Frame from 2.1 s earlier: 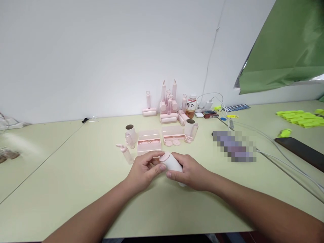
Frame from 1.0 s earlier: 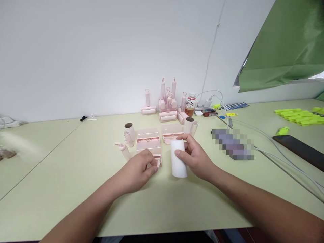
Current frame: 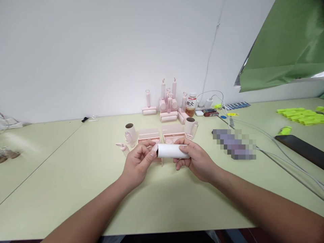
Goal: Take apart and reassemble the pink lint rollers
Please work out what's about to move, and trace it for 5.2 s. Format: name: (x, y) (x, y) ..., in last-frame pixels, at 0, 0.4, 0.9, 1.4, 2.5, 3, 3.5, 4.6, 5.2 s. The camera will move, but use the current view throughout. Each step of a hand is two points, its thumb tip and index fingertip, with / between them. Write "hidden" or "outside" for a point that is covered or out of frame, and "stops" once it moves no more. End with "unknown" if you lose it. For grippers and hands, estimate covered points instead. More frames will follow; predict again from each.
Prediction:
white lint paper roll: (173, 151) (169, 156) (168, 151) (181, 160) (175, 158) (169, 171) (171, 179) (176, 166) (172, 164)
pink roller frame: (157, 160) (157, 160) (157, 160) (156, 157) (146, 163) (157, 167) (160, 162) (168, 168) (168, 177)
left hand: (156, 151)/(149, 160) (155, 153)/(149, 160) (157, 155)/(154, 142) (158, 159)/(159, 156) (146, 141)/(149, 146) (162, 149)/(162, 148) (177, 172)/(164, 149) (174, 170)/(172, 160) (169, 168)/(163, 158)
right hand: (177, 146)/(176, 145) (172, 156)/(167, 158) (177, 151)/(167, 147) (195, 174)/(169, 142) (185, 136)/(161, 158) (177, 144)/(154, 176) (169, 153)/(158, 170) (174, 150)/(178, 164) (169, 178)/(159, 151)

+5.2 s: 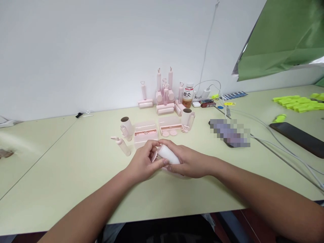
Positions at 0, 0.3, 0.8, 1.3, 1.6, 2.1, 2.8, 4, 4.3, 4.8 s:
white lint paper roll: (169, 156) (170, 158) (171, 163) (173, 164) (172, 165) (167, 159) (168, 161) (176, 142) stops
pink roller frame: (165, 168) (168, 171) (174, 177) (176, 178) (173, 178) (169, 174) (167, 173) (173, 154) (174, 149) (174, 149)
clear pink handle tube: (124, 147) (124, 147) (124, 147) (124, 147) (124, 147) (124, 147) (124, 147) (164, 154) (174, 162) (164, 163)
pink heart-loop handle cap: (114, 138) (114, 138) (114, 138) (114, 138) (114, 138) (114, 138) (114, 138) (136, 145) (146, 152) (157, 161)
left hand: (165, 160)/(160, 150) (157, 162)/(159, 153) (157, 165)/(159, 165) (158, 168)/(160, 171) (155, 167)/(159, 169) (167, 159)/(163, 152) (167, 161)/(160, 152) (149, 138)/(145, 145) (149, 138)/(150, 151) (159, 148)/(154, 160)
right hand: (166, 169)/(156, 144) (169, 170)/(157, 146) (176, 174)/(161, 158) (180, 177)/(162, 162) (178, 176)/(160, 161) (167, 172)/(153, 148) (167, 172)/(153, 149) (167, 168)/(159, 148) (167, 175)/(175, 169) (162, 169)/(169, 170)

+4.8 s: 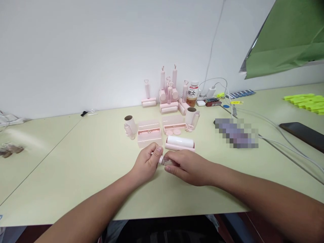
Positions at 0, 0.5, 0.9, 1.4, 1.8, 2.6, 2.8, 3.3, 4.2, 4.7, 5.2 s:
white lint paper roll: (180, 142) (180, 142) (180, 142) (180, 142) (180, 142) (180, 136) (190, 129) (186, 133) (181, 137) (191, 136) (179, 121)
pink roller frame: (179, 148) (179, 148) (179, 148) (179, 148) (179, 147) (178, 145) (184, 136) (180, 141) (176, 145) (182, 144) (179, 131)
clear pink handle tube: (168, 161) (168, 162) (166, 162) (166, 158) (162, 147) (166, 151) (165, 148) (169, 149) (169, 152) (172, 150) (176, 151)
pink heart-loop handle cap: (160, 159) (162, 160) (162, 160) (161, 158) (148, 146) hidden hidden hidden hidden hidden (175, 170)
left hand: (162, 146)/(158, 158) (160, 147)/(156, 161) (160, 146)/(156, 159) (161, 146)/(158, 158) (148, 138)/(149, 147) (167, 158)/(165, 148) (165, 155)/(161, 150) (164, 154)/(165, 154) (166, 155)/(165, 157) (168, 153)/(169, 152) (166, 152)/(165, 149)
right hand: (165, 167)/(173, 168) (165, 167)/(171, 167) (164, 166)/(169, 165) (162, 163)/(169, 168) (170, 150)/(168, 151) (180, 144)/(175, 131) (184, 132)/(177, 127) (181, 136)/(175, 129) (179, 144)/(173, 132) (199, 119)/(181, 122) (177, 137)/(170, 141)

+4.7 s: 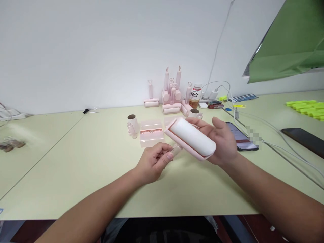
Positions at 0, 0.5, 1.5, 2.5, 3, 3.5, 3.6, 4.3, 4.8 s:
white lint paper roll: (195, 137) (183, 122) (164, 142) (164, 136) hidden hidden hidden hidden hidden
pink roller frame: (185, 145) (183, 132) (170, 149) (170, 143) (146, 125) (149, 104) (150, 106) stops
clear pink handle tube: (175, 151) (179, 152) (188, 169) (184, 161) (161, 119) (149, 91) (149, 94) stops
pink heart-loop handle cap: hidden (178, 171) (202, 183) (202, 183) (175, 113) (149, 78) (150, 83) stops
translucent roller cover: (150, 142) (153, 139) (157, 128) (163, 135) (143, 122) hidden hidden hidden hidden
left hand: (171, 153)/(171, 153) (168, 152)/(167, 149) (151, 132)/(152, 128) (166, 154)/(160, 132) (144, 128)/(142, 124) (115, 129)/(116, 125) (117, 130)/(119, 127) (126, 137)/(129, 136) (131, 125)/(132, 125)
right hand: (203, 121)/(185, 124) (180, 138)/(173, 141) (173, 155)/(177, 163) (173, 142)/(172, 154) (163, 120)/(165, 114) (148, 86)/(152, 83) (148, 90)/(151, 87) (153, 89)/(155, 84) (164, 151)/(164, 153)

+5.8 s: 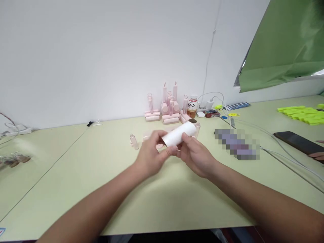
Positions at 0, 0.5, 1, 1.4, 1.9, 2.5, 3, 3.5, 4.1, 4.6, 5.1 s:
white lint paper roll: (179, 136) (180, 149) (175, 157) (175, 158) (185, 147) (174, 160) (175, 160) (175, 163) (175, 165) (177, 166) (180, 165)
pink round end cap: (158, 146) (158, 147) (160, 150) (160, 148) (160, 145) (162, 147) (168, 153) (169, 149) (167, 155) (171, 150) (174, 148)
left hand: (173, 144)/(167, 133) (171, 164)/(163, 149) (167, 162)/(164, 152) (164, 162)/(163, 163) (160, 150)/(163, 141) (163, 149)/(159, 151) (167, 154)/(167, 152) (168, 162)/(164, 142) (166, 158)/(166, 146) (153, 157)/(153, 158) (157, 154)/(158, 149)
right hand: (181, 133)/(172, 134) (178, 147)/(176, 147) (172, 157)/(172, 156) (171, 159)/(173, 157) (179, 148)/(181, 145) (172, 168)/(176, 164) (171, 169)/(175, 165) (171, 165)/(173, 162) (170, 169)/(171, 164) (172, 163)/(170, 148) (173, 160)/(173, 149)

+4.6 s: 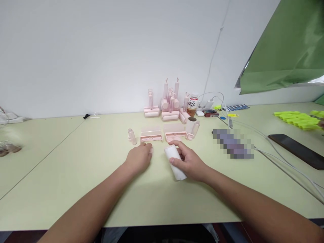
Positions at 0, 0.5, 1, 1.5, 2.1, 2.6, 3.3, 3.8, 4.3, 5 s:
white lint paper roll: (175, 163) (178, 162) (176, 160) (172, 150) (172, 141) (170, 142) (175, 139) (181, 137) (180, 141) (170, 155)
pink round end cap: hidden hidden (157, 149) (155, 147) (155, 142) (156, 142) (162, 138) (167, 137) (168, 143) (162, 164)
pink roller frame: (151, 138) (151, 138) (151, 138) (151, 138) (151, 138) (151, 138) (151, 138) (154, 138) (149, 163) (148, 161)
left hand: (150, 153)/(150, 154) (155, 150)/(155, 146) (161, 145)/(158, 156) (157, 140)/(153, 150) (157, 139)/(155, 145) (157, 141)/(156, 143) (150, 145)/(156, 137) (150, 146)/(154, 140) (153, 154)/(151, 153) (156, 149)/(157, 145)
right hand: (170, 160)/(168, 145) (171, 156)/(171, 146) (172, 153)/(171, 144) (176, 144)/(184, 145) (181, 139)/(179, 138) (180, 140)/(178, 138) (185, 136)/(182, 135) (191, 133)/(187, 133) (189, 134)/(184, 135) (177, 141)/(176, 146)

